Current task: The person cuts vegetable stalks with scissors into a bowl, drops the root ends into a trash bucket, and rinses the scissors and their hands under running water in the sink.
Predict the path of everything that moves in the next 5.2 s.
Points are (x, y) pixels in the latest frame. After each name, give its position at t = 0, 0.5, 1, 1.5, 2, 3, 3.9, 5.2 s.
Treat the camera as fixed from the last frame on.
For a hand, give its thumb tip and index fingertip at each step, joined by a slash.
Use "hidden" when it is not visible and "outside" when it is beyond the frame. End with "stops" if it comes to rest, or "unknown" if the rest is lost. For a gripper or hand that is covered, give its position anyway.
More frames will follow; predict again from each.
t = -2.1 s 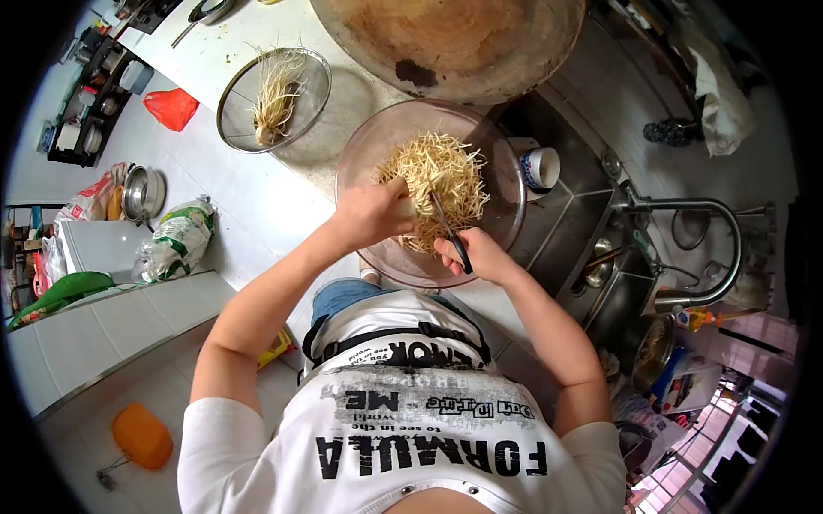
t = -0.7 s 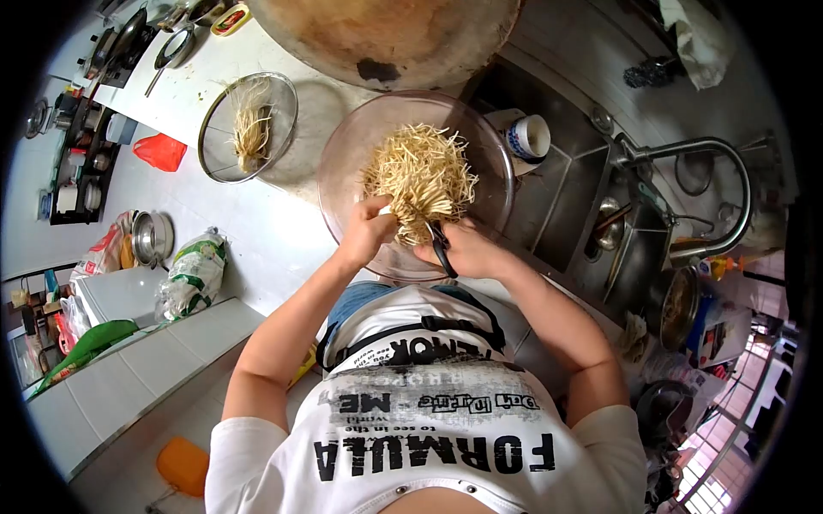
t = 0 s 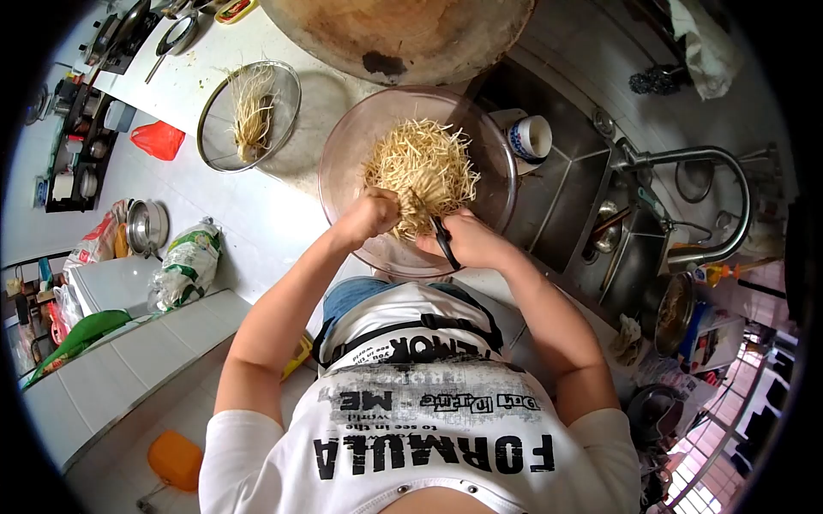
black-handled scissors: (440, 234) (434, 226) (434, 229) (433, 229) (442, 229) (388, 139) (365, 172) (443, 186)
bunch of pale stalks with root ends: (404, 208) (390, 203) (390, 204) (389, 209) (384, 208) (286, 343) (325, 399) hidden
left hand: (392, 217)/(378, 220) (384, 202)/(368, 204) (384, 215)/(366, 212) (383, 227)/(364, 214) (379, 228)/(368, 221) (290, 341)/(290, 341) (325, 401)/(327, 400) (382, 245)/(391, 247)
right hand: (419, 240)/(447, 243) (418, 241)/(444, 248) (418, 243)/(443, 249) (414, 243)/(440, 246) (427, 241)/(450, 248) (387, 148)/(388, 135) (358, 191)/(362, 178) (402, 219)/(413, 203)

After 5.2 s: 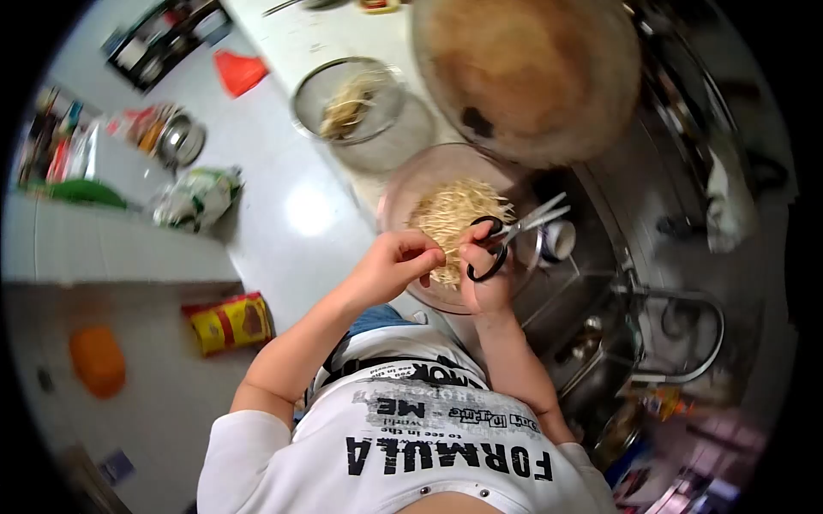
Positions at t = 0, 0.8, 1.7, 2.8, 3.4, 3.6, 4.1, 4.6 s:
black-handled scissors: (507, 235) (575, 318) (636, 284) (666, 362) (578, 305) (581, 311) (591, 307) (613, 268)
left hand: (439, 258)/(441, 264) (511, 239)/(508, 245) (612, 297)/(613, 304) (595, 320)/(594, 328) (570, 298)/(573, 304) (574, 298)/(574, 304) (575, 305)/(571, 300) (563, 286)/(565, 283)
right hand: (466, 245)/(478, 238) (565, 311)/(568, 317) (631, 278)/(631, 284) (676, 349)/(675, 346) (581, 292)/(578, 291) (584, 295)/(581, 294) (599, 298)/(597, 295) (623, 274)/(622, 278)

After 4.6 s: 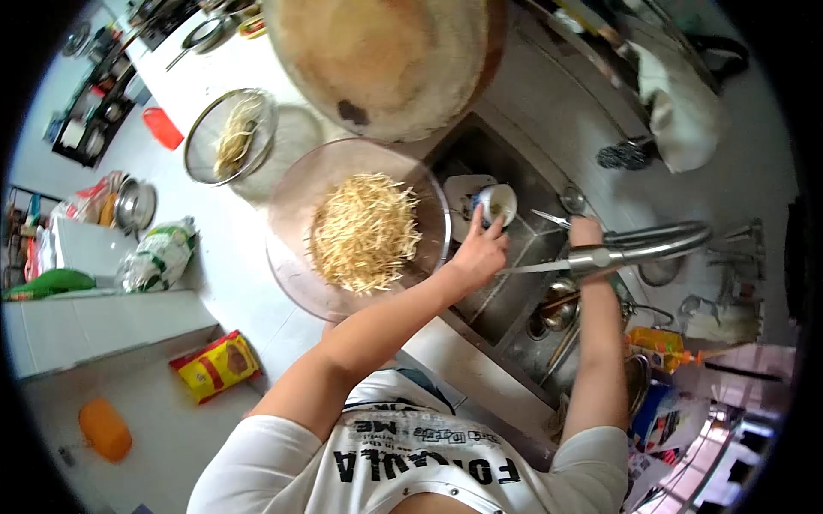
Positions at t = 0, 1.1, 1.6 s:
black-handled scissors: (563, 222) (471, 329) (461, 349)
left hand: (488, 263)/(492, 257) (377, 206)/(376, 202) (348, 184)/(347, 185)
right hand: (577, 226)/(578, 230) (451, 329)/(444, 338) (448, 350)/(435, 356)

